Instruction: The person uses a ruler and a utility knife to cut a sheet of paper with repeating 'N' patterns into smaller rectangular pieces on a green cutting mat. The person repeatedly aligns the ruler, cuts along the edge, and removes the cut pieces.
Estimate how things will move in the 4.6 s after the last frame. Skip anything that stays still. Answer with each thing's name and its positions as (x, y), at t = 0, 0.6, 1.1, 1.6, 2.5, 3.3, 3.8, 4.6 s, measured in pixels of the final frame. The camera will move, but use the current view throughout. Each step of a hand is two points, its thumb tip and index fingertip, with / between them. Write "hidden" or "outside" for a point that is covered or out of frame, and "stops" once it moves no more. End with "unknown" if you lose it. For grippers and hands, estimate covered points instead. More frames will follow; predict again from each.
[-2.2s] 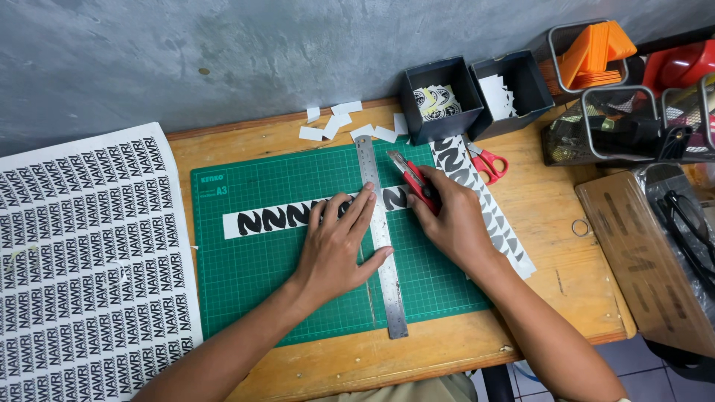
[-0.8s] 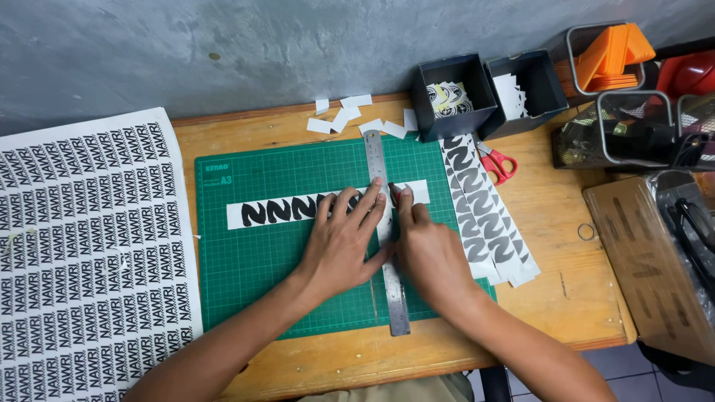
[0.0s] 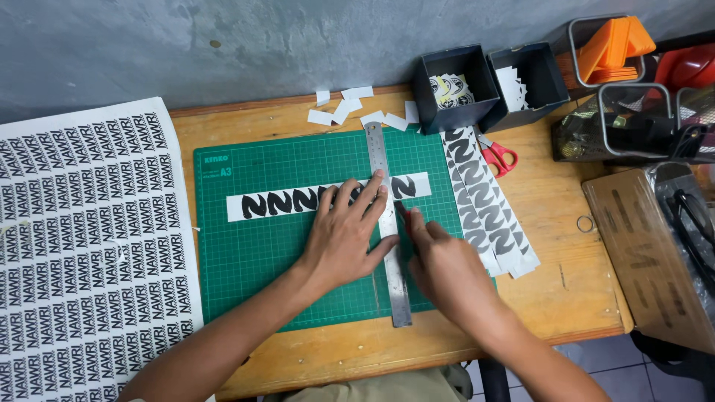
red utility knife: (403, 217) (413, 179) (416, 179) (416, 179) (421, 169) (417, 181) (421, 177) (417, 189)
small paper piece with one N: (409, 185) (407, 186) (404, 186) (403, 189) (413, 190) (409, 195) (400, 213) (401, 214)
left hand: (398, 238)/(385, 195) (397, 238)/(382, 193) (396, 238)/(383, 193) (397, 239)/(382, 194) (393, 238)/(389, 187) (398, 227)/(385, 187) (387, 217)/(380, 222) (382, 209)/(376, 217)
right hand: (421, 257)/(415, 213) (417, 203)/(418, 170) (419, 200)/(417, 167) (417, 202)/(417, 170) (420, 197)/(431, 165) (408, 208)/(414, 174) (399, 206)/(405, 177) (415, 216)/(424, 212)

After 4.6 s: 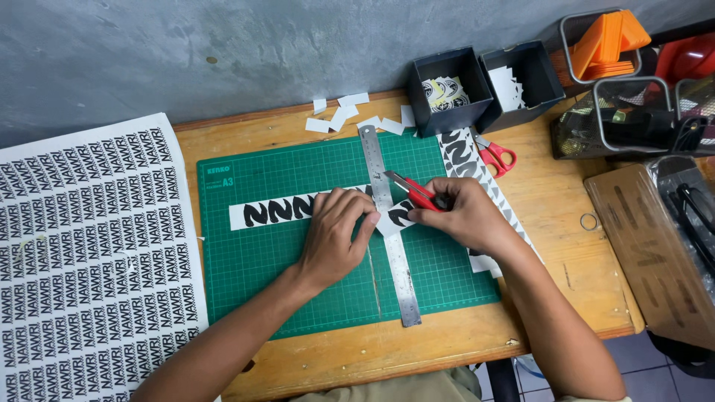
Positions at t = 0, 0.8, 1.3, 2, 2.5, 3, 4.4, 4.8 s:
red utility knife: (416, 192) (428, 182) (426, 181) (423, 183) (426, 178) (428, 178) stops
small paper piece with one N: (397, 218) (414, 200) stops
left hand: (378, 213)/(374, 221) (392, 232)/(388, 193) (408, 248)/(394, 195) (407, 257)/(396, 203) stops
right hand: (414, 219)/(423, 214) (425, 205)/(435, 197) (421, 202)/(431, 191) (421, 204)/(430, 192) (425, 200)/(436, 183) (426, 200)/(437, 184) (432, 195)/(442, 178) (432, 195)/(441, 178)

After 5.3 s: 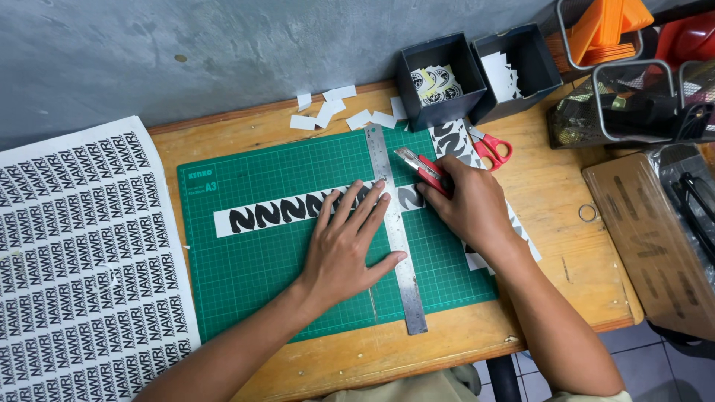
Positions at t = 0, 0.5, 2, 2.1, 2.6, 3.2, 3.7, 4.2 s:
red utility knife: (425, 170) (432, 166) (423, 171) (422, 172) (409, 201) (405, 203) (411, 233) (454, 240)
right hand: (426, 192)/(434, 172) (431, 186)/(442, 168) (422, 194)/(432, 176) (427, 197)/(430, 181) (423, 232)/(420, 192) (413, 249)/(416, 195) (416, 263)/(423, 220) (458, 259)/(459, 225)

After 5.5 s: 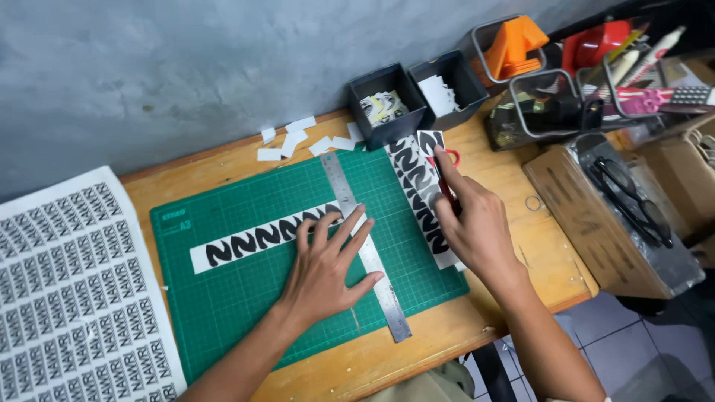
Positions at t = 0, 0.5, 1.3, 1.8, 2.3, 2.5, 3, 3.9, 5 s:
steel ruler: (365, 246) (367, 248) (367, 248) (367, 248) (367, 248) (367, 248) (364, 246) (342, 255) (340, 254)
red utility knife: (445, 185) (453, 162) (455, 152) (394, 210) (376, 204) (377, 202) (375, 199) (391, 234) (381, 224)
small paper piece with one N: (430, 143) (442, 113) (454, 98) hidden hidden hidden hidden hidden hidden
left hand: (381, 273)/(372, 222) (388, 249)/(370, 188) (425, 167)/(446, 96) (346, 257)/(334, 210) (373, 272)/(348, 217) (356, 268)/(329, 213) (375, 267)/(332, 210) (359, 277)/(334, 219) (348, 275)/(328, 213)
right hand: (442, 198)/(437, 150) (454, 172)/(451, 119) (455, 164)/(466, 109) (400, 229)/(405, 220) (378, 223)/(380, 192) (376, 225)/(380, 192) (370, 227)/(379, 190) (399, 248)/(392, 227) (391, 234)/(377, 219)

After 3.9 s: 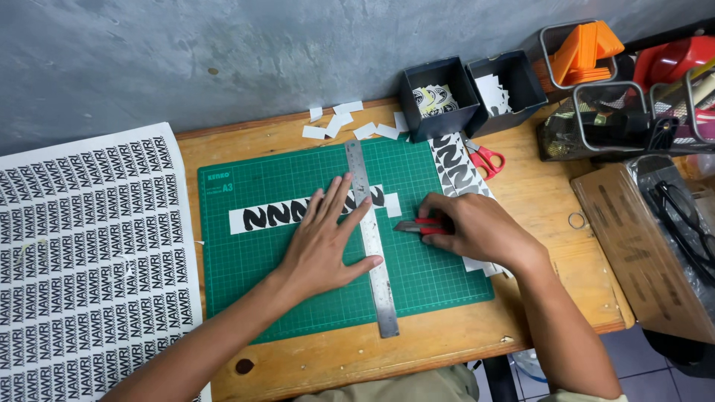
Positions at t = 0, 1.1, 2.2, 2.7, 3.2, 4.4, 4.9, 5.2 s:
steel ruler: (371, 238) (369, 236) (382, 233) stops
red utility knife: (423, 226) (414, 215) (411, 223) (409, 224) (401, 234) (434, 198) (420, 202) (430, 188)
paper strip with N pattern: (307, 210) (314, 214) (331, 204) stops
small blank paper offcut: (392, 204) (397, 193) (365, 113) stops
left hand: (385, 261)/(368, 201) (374, 258)/(364, 194) (393, 249)/(375, 192) stops
right hand: (430, 241)/(425, 219) (423, 225)/(411, 209) (413, 233)/(405, 197) (412, 235)/(406, 199) (409, 243)/(393, 209) (432, 210)/(426, 176) (423, 212)/(416, 179) (421, 203)/(424, 165)

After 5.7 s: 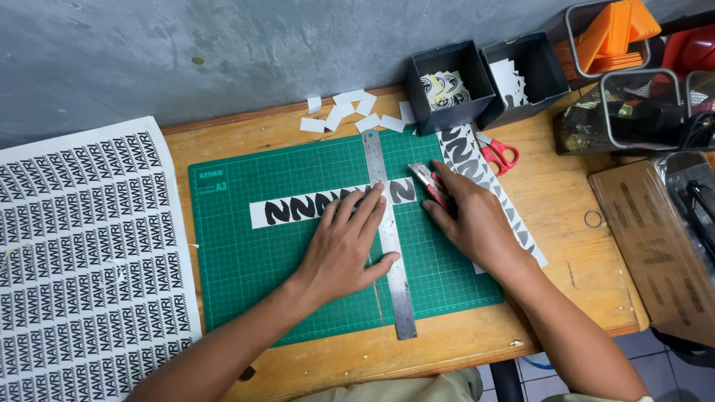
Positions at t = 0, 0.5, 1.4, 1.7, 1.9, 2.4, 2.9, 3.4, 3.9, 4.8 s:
red utility knife: (432, 186) (430, 185) (434, 181) (412, 199) (401, 199) (396, 195) (397, 210) (405, 225) (397, 193) (430, 238)
right hand: (429, 203)/(435, 160) (428, 204)/(433, 161) (436, 212)/(440, 159) (420, 228)/(419, 185) (412, 229)/(410, 185) (415, 235)/(405, 187) (403, 257)/(404, 201) (420, 265)/(412, 214) (409, 233)/(407, 184) (433, 259)/(436, 221)

